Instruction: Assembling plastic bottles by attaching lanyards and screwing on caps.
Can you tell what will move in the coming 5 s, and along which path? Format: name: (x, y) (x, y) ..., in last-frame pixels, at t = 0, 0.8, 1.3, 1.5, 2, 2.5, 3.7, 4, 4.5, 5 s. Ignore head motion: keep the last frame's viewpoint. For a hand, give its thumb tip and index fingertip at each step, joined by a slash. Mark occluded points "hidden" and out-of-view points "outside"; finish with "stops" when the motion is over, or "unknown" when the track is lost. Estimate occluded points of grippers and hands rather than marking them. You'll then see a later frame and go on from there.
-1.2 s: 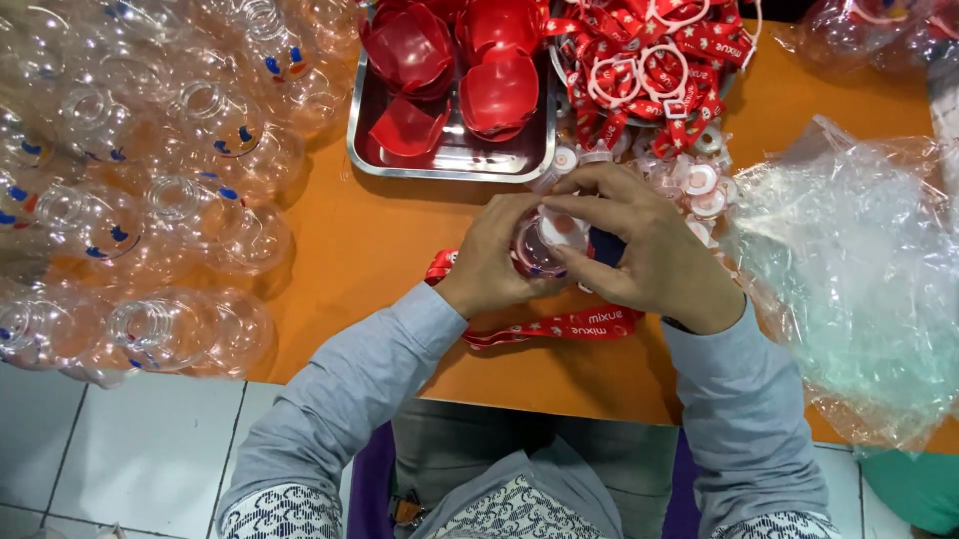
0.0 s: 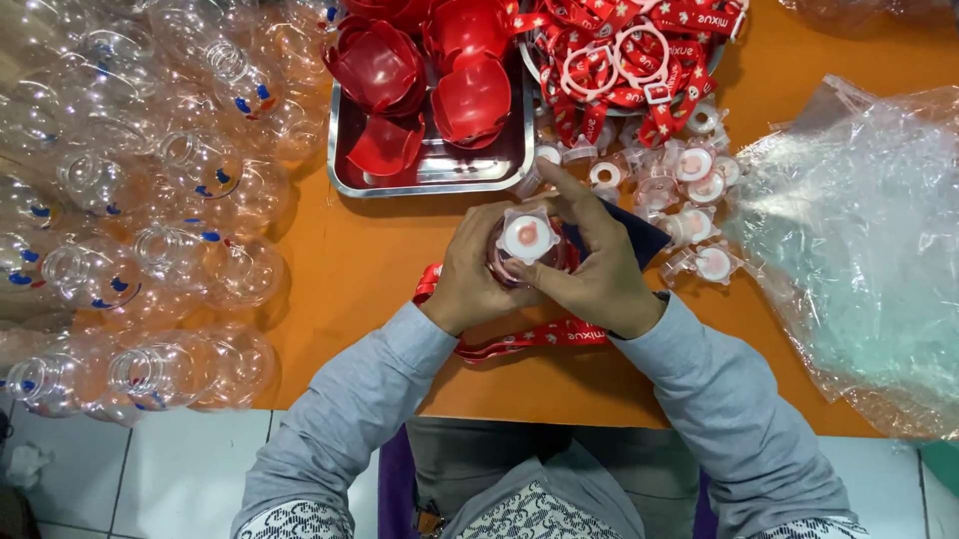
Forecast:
clear plastic bottle with red collar and lanyard: (523, 258) (525, 257) (525, 256) (524, 255) (526, 255) (526, 276) (521, 224) (511, 213) (511, 220) (513, 222)
left hand: (555, 279)/(522, 212) (553, 278)/(523, 212) (552, 278)/(524, 213) (553, 278)/(523, 214) (552, 279)/(522, 216) (535, 332)/(496, 204) (504, 252)/(497, 219) (482, 230)/(483, 204) (441, 287)/(423, 181) (516, 334)/(504, 296)
right hand: (508, 263)/(538, 159) (513, 267)/(548, 161) (509, 261)/(549, 163) (508, 260)/(548, 166) (507, 261)/(555, 163) (537, 332)/(568, 213) (557, 192)/(554, 243) (581, 197)/(563, 231) (599, 227)/(586, 217) (784, 242)/(838, 220)

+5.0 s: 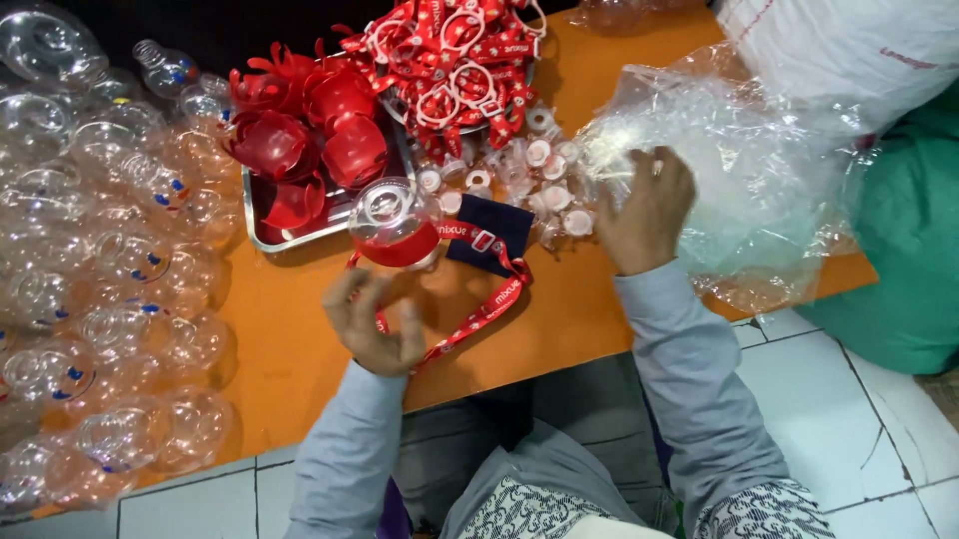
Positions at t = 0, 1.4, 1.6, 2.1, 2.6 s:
clear plastic bag: hidden (503, 270) (502, 284) (521, 216) (529, 211)
left hand: (405, 303)/(388, 276) (439, 304)/(445, 270) (455, 300)/(475, 264) (454, 297)/(444, 264) (464, 318)/(465, 301)
right hand: (608, 186)/(632, 157) (532, 290)/(526, 234) (498, 242)/(493, 181) (562, 151)/(538, 175) (629, 122)/(606, 126)

